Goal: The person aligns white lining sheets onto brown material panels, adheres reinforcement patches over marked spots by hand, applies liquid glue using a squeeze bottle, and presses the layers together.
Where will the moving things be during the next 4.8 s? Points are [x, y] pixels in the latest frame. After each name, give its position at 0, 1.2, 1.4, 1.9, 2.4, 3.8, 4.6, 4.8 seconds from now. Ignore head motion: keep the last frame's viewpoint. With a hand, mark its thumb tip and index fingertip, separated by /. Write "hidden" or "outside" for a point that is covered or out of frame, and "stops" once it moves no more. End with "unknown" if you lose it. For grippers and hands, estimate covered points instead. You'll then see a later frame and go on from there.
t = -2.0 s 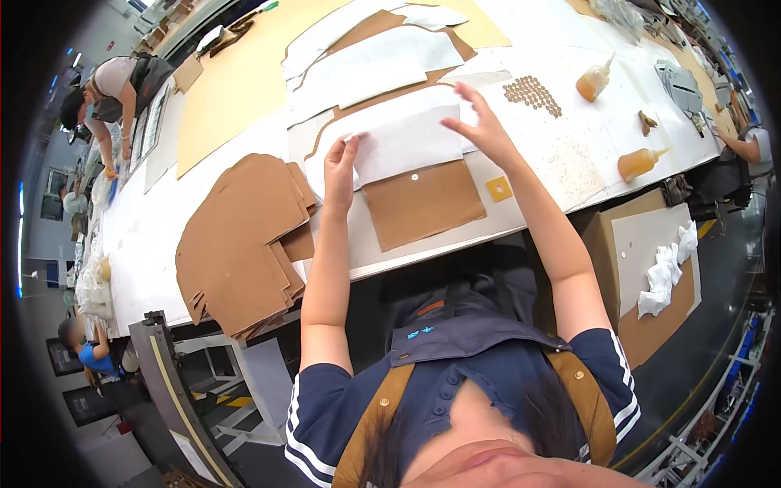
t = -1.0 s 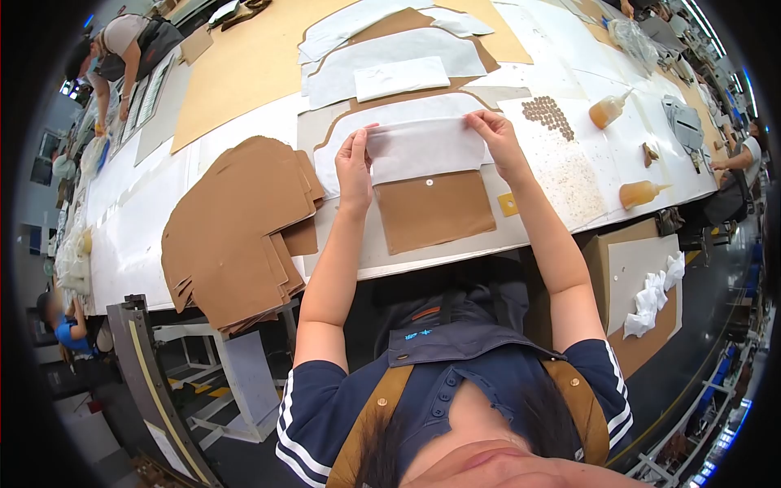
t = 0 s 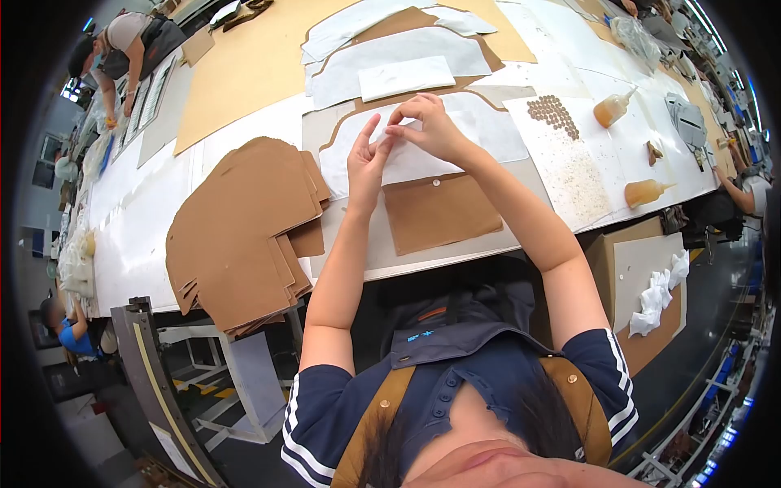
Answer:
brown panel with white lining: [428, 157] [432, 155] [432, 154] [435, 156] [442, 173] [442, 173] [443, 161] [445, 160]
left hand: [392, 135]/[380, 115] [370, 136]/[389, 132] [371, 134]/[387, 124] [377, 135]/[383, 129] [396, 234]/[398, 230] [479, 269]/[476, 225] [492, 216]/[477, 173] [493, 216]/[479, 174]
right hand: [389, 130]/[392, 127] [468, 117]/[473, 121] [480, 115]/[478, 121] [489, 121]/[485, 120] [512, 211]/[510, 208] [513, 235]/[504, 226] [520, 219]/[517, 211] [517, 199]/[514, 190]

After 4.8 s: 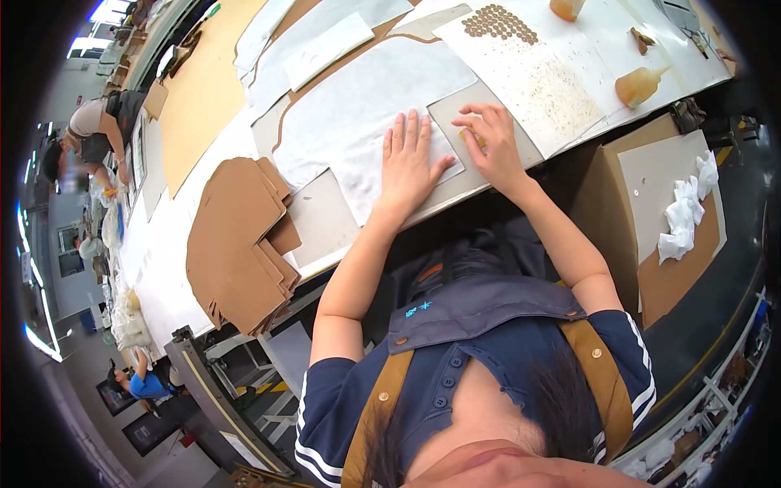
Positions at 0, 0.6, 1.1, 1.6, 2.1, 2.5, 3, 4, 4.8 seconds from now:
left hand: [452, 158]/[423, 118] [454, 155]/[421, 117] [451, 146]/[426, 114] [479, 166]/[438, 123] [404, 149]/[361, 122] unknown
right hand: [467, 133]/[458, 125] [461, 127]/[452, 121] [462, 124]/[455, 118] [470, 118]/[461, 112] [473, 116]/[463, 110] [472, 116]/[460, 110] [472, 116]/[461, 111] [472, 114]/[459, 109] [427, 125]/[429, 94]

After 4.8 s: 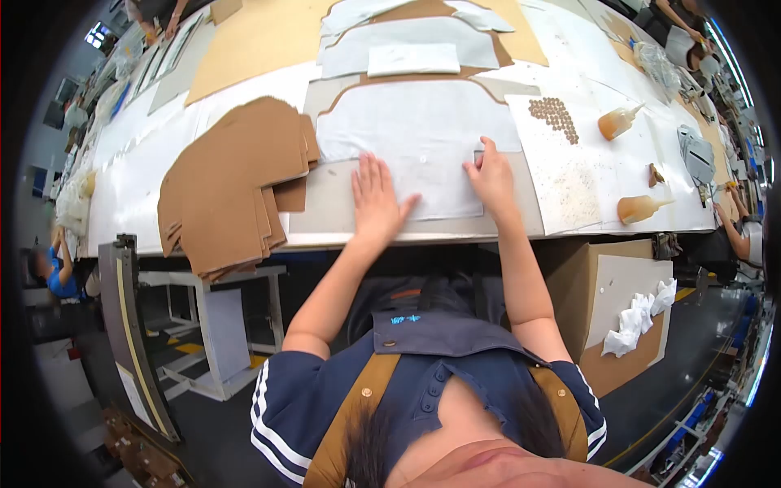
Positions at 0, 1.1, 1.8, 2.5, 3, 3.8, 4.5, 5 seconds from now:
brown panel with white lining: [421, 144] [401, 149] [386, 157] [388, 154] stops
left hand: [418, 198]/[382, 160] [432, 233]/[444, 244] [384, 198]/[397, 176] [384, 199]/[397, 178] [384, 198]/[397, 179] [383, 202]/[400, 180] [377, 193]/[396, 177] [377, 193]/[397, 179]
right hand: [467, 166]/[481, 143] [417, 183]/[412, 174] [413, 186]/[406, 178] [414, 194]/[407, 188] [410, 196]/[403, 182] [416, 180]/[410, 180] [419, 187]/[411, 180] [417, 189]/[410, 180]

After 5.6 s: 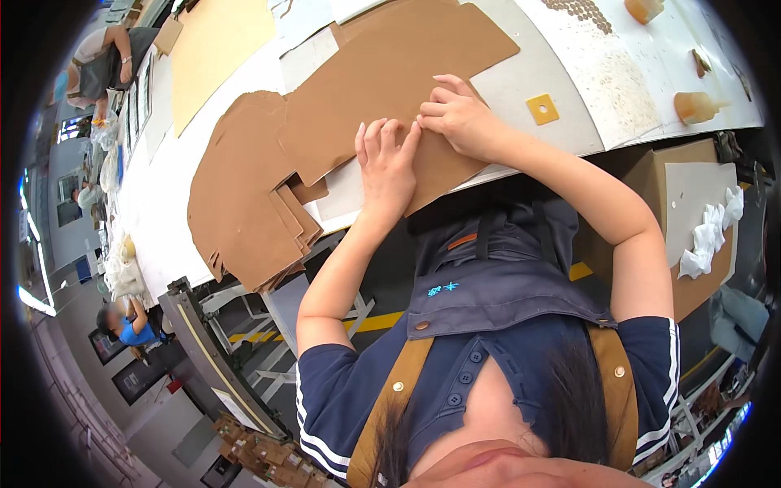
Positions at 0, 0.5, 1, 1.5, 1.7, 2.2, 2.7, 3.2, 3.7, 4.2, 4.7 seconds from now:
left hand: [404, 154]/[414, 124] [400, 153]/[415, 126] [395, 148]/[411, 124] [409, 147]/[415, 122] [414, 141]/[419, 119] [403, 151]/[414, 126] [384, 136]/[411, 118] [394, 148]/[414, 122] [404, 154]/[416, 125] [382, 184]/[356, 154] [349, 149]/[355, 146]
right hand: [436, 125]/[423, 126] [432, 117]/[424, 120] [439, 125]/[429, 125] [443, 125]/[428, 121] [443, 125]/[428, 120] [433, 131]/[424, 127] [440, 117]/[431, 117] [436, 117]/[425, 117] [433, 118]/[420, 121] [435, 129]/[424, 125] [513, 110]/[505, 88]

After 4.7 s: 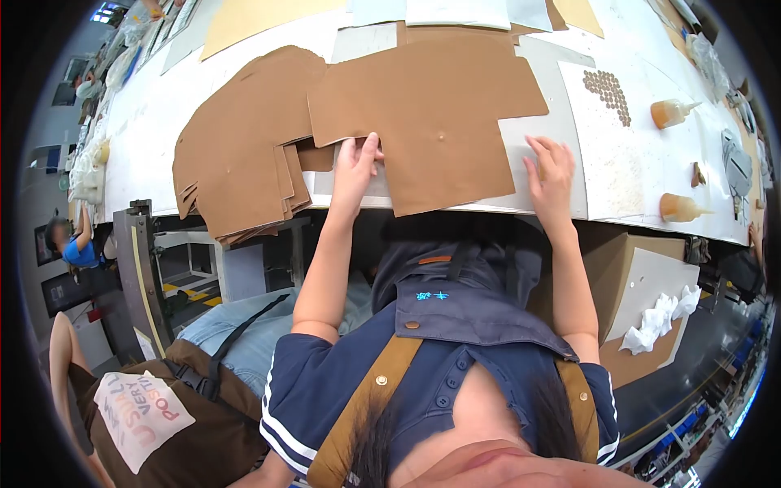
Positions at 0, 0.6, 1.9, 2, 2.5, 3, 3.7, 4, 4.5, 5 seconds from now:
brown panel with white lining: [434, 116] [261, 96] [253, 125] stops
brown panel with white lining: [458, 13] [458, 13] outside outside [496, 126] [481, 129] stops
yellow square template with hole: [547, 168] [547, 168] [547, 172] [549, 173] [558, 171] [508, 192] [485, 161] stops
left hand: [373, 136]/[376, 137] [187, 123]/[200, 132] [434, 32]/[441, 27] [434, 16]/[445, 10] [458, 199]/[477, 187] [466, 122]/[455, 104] [458, 173]/[467, 154] [457, 175]/[470, 155] stops
right hand: [526, 159]/[527, 139] [541, 174]/[542, 159] [543, 175]/[560, 155] [543, 173]/[566, 153] [549, 179]/[574, 154] [501, 199]/[519, 168] [479, 170]/[494, 133] [480, 171]/[496, 132] [486, 172]/[502, 133] [486, 172]/[502, 132]

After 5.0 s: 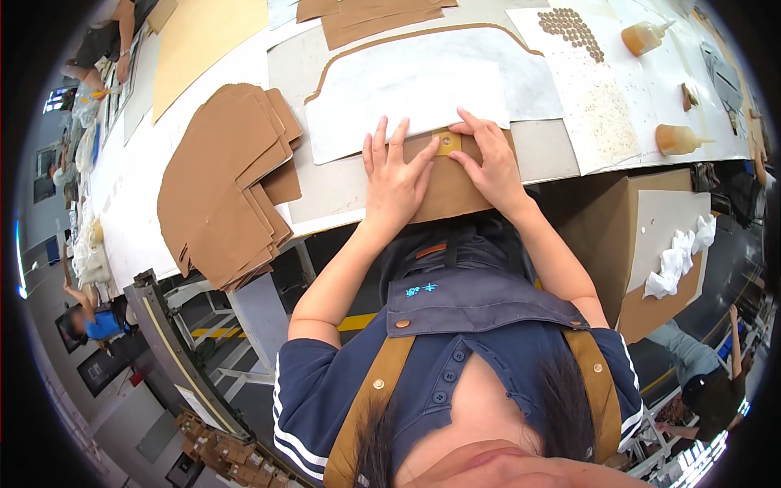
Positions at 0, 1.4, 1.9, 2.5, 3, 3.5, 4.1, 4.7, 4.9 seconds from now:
small round reinforcement patch: hidden [605, 65] [597, 56] [478, 131] [451, 138] [445, 139] [445, 141] hidden hidden
right hand: [456, 154]/[459, 109] [605, 71]/[605, 66] [600, 60]/[601, 61] [486, 131]/[490, 130] [458, 138]/[463, 136] [452, 135]/[455, 132] [451, 137]/[453, 134] [461, 152]/[450, 139] [456, 159]/[447, 143]

